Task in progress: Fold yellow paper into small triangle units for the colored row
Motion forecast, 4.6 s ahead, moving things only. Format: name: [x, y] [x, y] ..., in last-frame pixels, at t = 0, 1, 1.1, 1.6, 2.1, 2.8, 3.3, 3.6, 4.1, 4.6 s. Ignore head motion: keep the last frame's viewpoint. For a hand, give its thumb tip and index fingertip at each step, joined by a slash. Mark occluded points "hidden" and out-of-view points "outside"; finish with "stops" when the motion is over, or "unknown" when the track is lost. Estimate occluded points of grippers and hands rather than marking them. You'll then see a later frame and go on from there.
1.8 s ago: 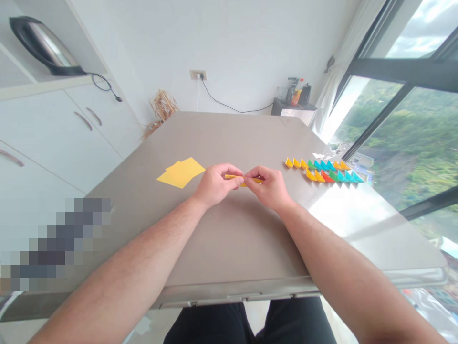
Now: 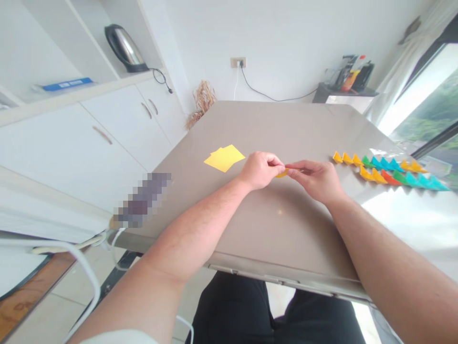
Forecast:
folded yellow origami paper: [282, 173] [285, 166] [286, 166] [285, 164] [282, 166] [280, 168] [284, 167] [284, 167] [281, 168] [285, 174]
left hand: [285, 169]/[282, 172] [282, 163]/[279, 164] [282, 160]/[280, 160] [276, 156]/[272, 157] [273, 157]/[271, 159] [280, 163]/[276, 166] [280, 160]/[277, 162] [278, 160]/[274, 161] [280, 165]/[277, 166] [287, 170]/[284, 170]
right hand: [287, 171]/[287, 169] [296, 165]/[295, 169] [296, 164]/[295, 167] [296, 162]/[295, 166] [296, 167]/[295, 170] [289, 170]/[287, 166] [294, 168]/[292, 173] [293, 168]/[291, 172] stops

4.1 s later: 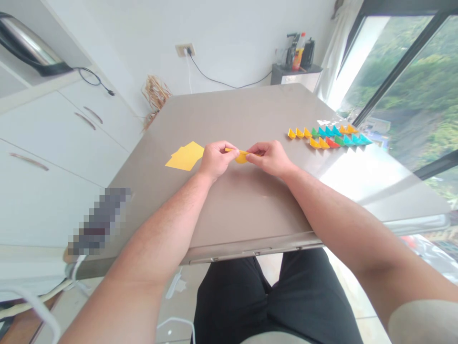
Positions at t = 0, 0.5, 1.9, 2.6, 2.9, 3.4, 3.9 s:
folded yellow origami paper: [241, 156] [246, 161] [239, 148] [242, 154] [242, 155] [243, 151] [247, 147]
left hand: [240, 153]/[238, 154] [246, 157]/[244, 157] [235, 144]/[231, 146] [244, 149]/[244, 144] [247, 152]/[245, 145] [245, 150]/[245, 143] [240, 149]/[242, 145]
right hand: [248, 158]/[247, 159] [250, 157]/[248, 160] [252, 151]/[250, 156] [244, 156]/[243, 161] [243, 157]/[243, 161] [250, 154]/[241, 158] [245, 153]/[240, 153]

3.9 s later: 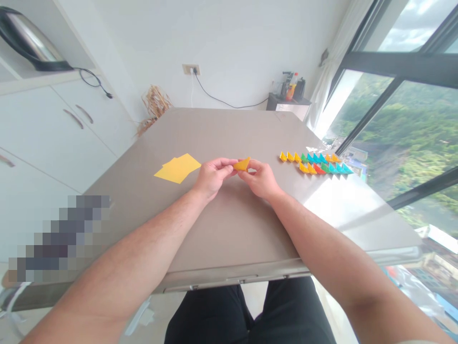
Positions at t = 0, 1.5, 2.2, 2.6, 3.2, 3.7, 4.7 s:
folded yellow origami paper: [242, 165] [239, 168] [242, 173] [240, 171] [232, 163] [235, 164] [238, 171]
left hand: [236, 166]/[237, 163] [235, 165]/[238, 160] [240, 171]/[241, 166] [240, 175]/[243, 164] [236, 164]/[230, 154] [241, 169]/[237, 157] [241, 167]/[240, 166]
right hand: [240, 171]/[235, 170] [237, 177]/[233, 171] [247, 165]/[239, 168] [244, 166]/[240, 167] [242, 166]/[242, 166] stops

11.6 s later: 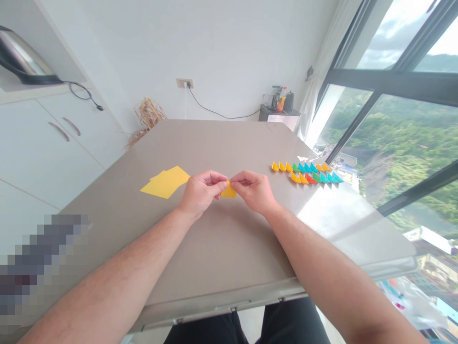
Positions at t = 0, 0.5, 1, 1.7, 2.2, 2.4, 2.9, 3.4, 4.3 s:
left hand: [231, 183]/[227, 182] [230, 184]/[226, 183] [233, 184]/[227, 183] [228, 181]/[224, 182] [220, 181]/[220, 183] [220, 182]/[222, 184] [222, 180]/[222, 182] [226, 181]/[225, 183] [227, 184]/[227, 186]

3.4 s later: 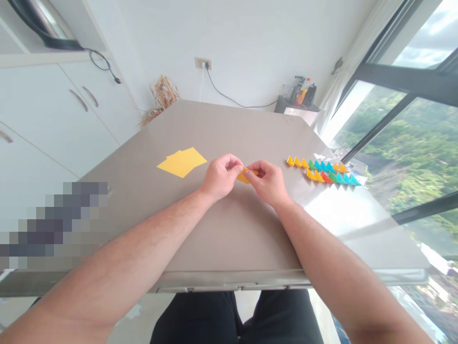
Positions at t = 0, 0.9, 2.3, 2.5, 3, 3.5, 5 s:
folded yellow origami paper: [244, 176] [246, 178] [242, 173] [242, 172] [242, 173] [248, 175] [247, 162]

